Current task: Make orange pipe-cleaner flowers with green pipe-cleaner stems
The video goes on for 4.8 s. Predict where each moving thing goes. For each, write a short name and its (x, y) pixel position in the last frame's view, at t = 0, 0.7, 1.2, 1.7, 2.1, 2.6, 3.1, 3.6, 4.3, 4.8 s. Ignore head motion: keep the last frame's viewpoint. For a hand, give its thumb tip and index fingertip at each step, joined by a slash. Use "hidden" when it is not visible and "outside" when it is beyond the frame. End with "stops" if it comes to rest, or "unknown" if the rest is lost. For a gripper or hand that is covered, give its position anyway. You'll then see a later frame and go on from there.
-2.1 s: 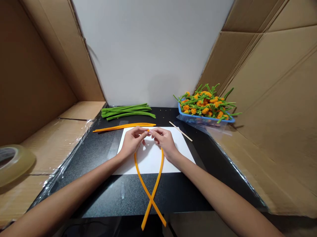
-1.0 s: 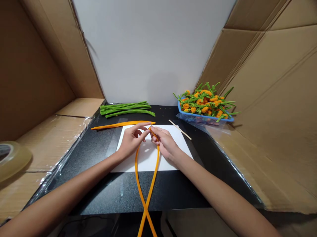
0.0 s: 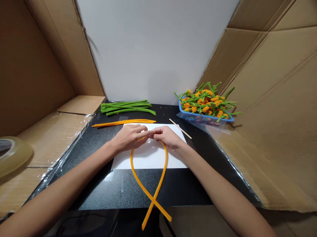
long orange pipe cleaner: (150, 135) (150, 132) (151, 133) (149, 134) (150, 133) (149, 134) (150, 137) (150, 137) (150, 135) (154, 130)
left hand: (148, 136)/(153, 134) (148, 133)/(148, 132) (148, 134)/(146, 134) (146, 134)/(142, 137) (148, 136)/(148, 134) (148, 134)/(148, 133) (148, 136)/(145, 137) (145, 135)/(147, 137) (147, 134)/(147, 137) (149, 129)/(150, 133)
right hand: (151, 138)/(148, 137) (147, 132)/(149, 135) (149, 134)/(148, 137) (149, 133)/(148, 136) (150, 136)/(149, 136) (149, 136)/(150, 136) (150, 138)/(150, 141) (151, 137)/(150, 140) (153, 136)/(150, 139) (153, 133)/(154, 138)

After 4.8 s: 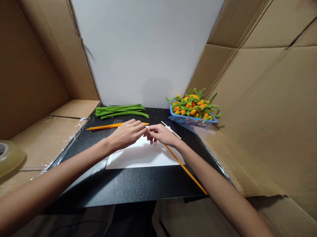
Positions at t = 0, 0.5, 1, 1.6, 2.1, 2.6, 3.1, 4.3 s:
long orange pipe cleaner: (147, 132) (148, 133) (147, 141) (123, 127) (121, 127) (119, 126) (119, 124) (110, 144)
wooden stick: (171, 130) (171, 130) (171, 130) (171, 130) (170, 124) (180, 128) (176, 135) (155, 135)
left hand: (142, 131)/(143, 135) (147, 133)/(147, 137) (146, 142)/(145, 147) (127, 127)/(128, 128) (124, 126)/(124, 128) (119, 126)/(121, 128) (124, 123)/(125, 125) (146, 133)/(149, 131)
right hand: (145, 134)/(147, 139) (151, 135)/(151, 143) (151, 143)/(153, 146) (167, 124)/(166, 125) (174, 126)/(169, 126) (169, 121)/(167, 121) (164, 123)/(163, 128) (150, 126)/(147, 137)

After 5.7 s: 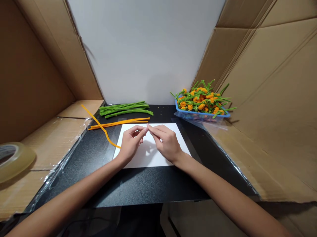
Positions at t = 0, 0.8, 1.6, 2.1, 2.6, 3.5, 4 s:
long orange pipe cleaner: (112, 144) (111, 142) (110, 138) (108, 140) (110, 145) (109, 142) (105, 143)
wooden stick: (156, 136) (159, 149) (143, 133) (131, 129) (136, 117) (135, 124) (129, 130)
left hand: (149, 130)/(147, 133) (152, 132)/(150, 134) (149, 133)/(150, 131) (149, 136)/(154, 135) (148, 133)/(150, 132) (148, 137)/(150, 131) (146, 134)/(149, 133)
right hand: (152, 132)/(143, 126) (149, 131)/(145, 127) (150, 134)/(151, 136) (152, 128)/(156, 133) (150, 130)/(147, 130) (150, 134)/(150, 134) (150, 132)/(148, 133)

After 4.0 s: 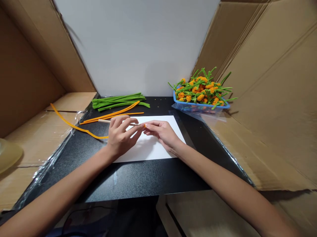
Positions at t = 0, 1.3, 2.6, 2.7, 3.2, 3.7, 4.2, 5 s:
long orange pipe cleaner: (95, 137) (95, 130) (88, 141) (88, 142) (83, 146) (84, 145) stops
wooden stick: (122, 123) (122, 128) (124, 127) (122, 126) (125, 119) (129, 111) (129, 113) (126, 116)
right hand: (144, 125)/(143, 125) (147, 122)/(150, 118) (146, 122)/(152, 121) (145, 122)/(152, 122) (145, 126)/(143, 121) (145, 125)/(143, 123) (145, 123)/(145, 122) (140, 128)/(143, 125)

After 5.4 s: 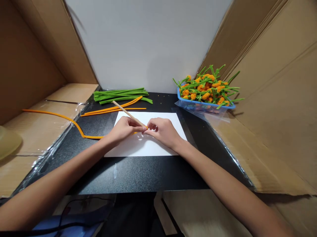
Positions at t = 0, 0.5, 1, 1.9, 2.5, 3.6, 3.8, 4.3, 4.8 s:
long orange pipe cleaner: (84, 136) (89, 135) (95, 133) (92, 133) (96, 132) (94, 138) (97, 136) (98, 134) (95, 136)
wooden stick: (130, 115) (138, 106) (138, 110) (142, 103) (137, 108) (133, 110) (137, 104) (135, 105) (130, 107)
left hand: (147, 129)/(146, 130) (147, 128)/(146, 129) (148, 131)/(149, 134) (147, 125)/(148, 124) (147, 126)/(150, 126) (151, 123)/(146, 127) (149, 122)/(148, 124) (149, 125)/(149, 124) (147, 120)/(145, 124)
right hand: (143, 131)/(148, 132) (145, 132)/(146, 133) (145, 136)/(144, 138) (144, 126)/(145, 128) (150, 128)/(149, 136) (144, 125)/(146, 133) (146, 121)/(146, 130) (146, 121)/(149, 132) (141, 127)/(150, 126)

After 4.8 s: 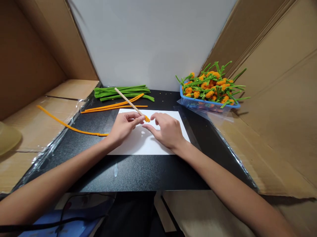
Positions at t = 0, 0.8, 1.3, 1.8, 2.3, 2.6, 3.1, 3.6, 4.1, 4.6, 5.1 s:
long orange pipe cleaner: (95, 134) (95, 128) (94, 129) (95, 127) (98, 129) (97, 125) (97, 122) (99, 124) (100, 120) (101, 121) (103, 123)
wooden stick: (131, 104) (136, 106) (136, 108) (134, 106) (136, 108) (137, 103) (134, 103) (135, 108) (133, 103) (138, 102) (131, 106)
right hand: (143, 125)/(151, 124) (147, 122)/(154, 134) (144, 121)/(148, 136) (152, 111)/(150, 135) (144, 126)/(152, 128) (145, 124)/(147, 134) (146, 120)/(145, 131) (147, 123)/(149, 129) (149, 116)/(145, 128) (146, 120)/(146, 130) (149, 114)/(151, 128)

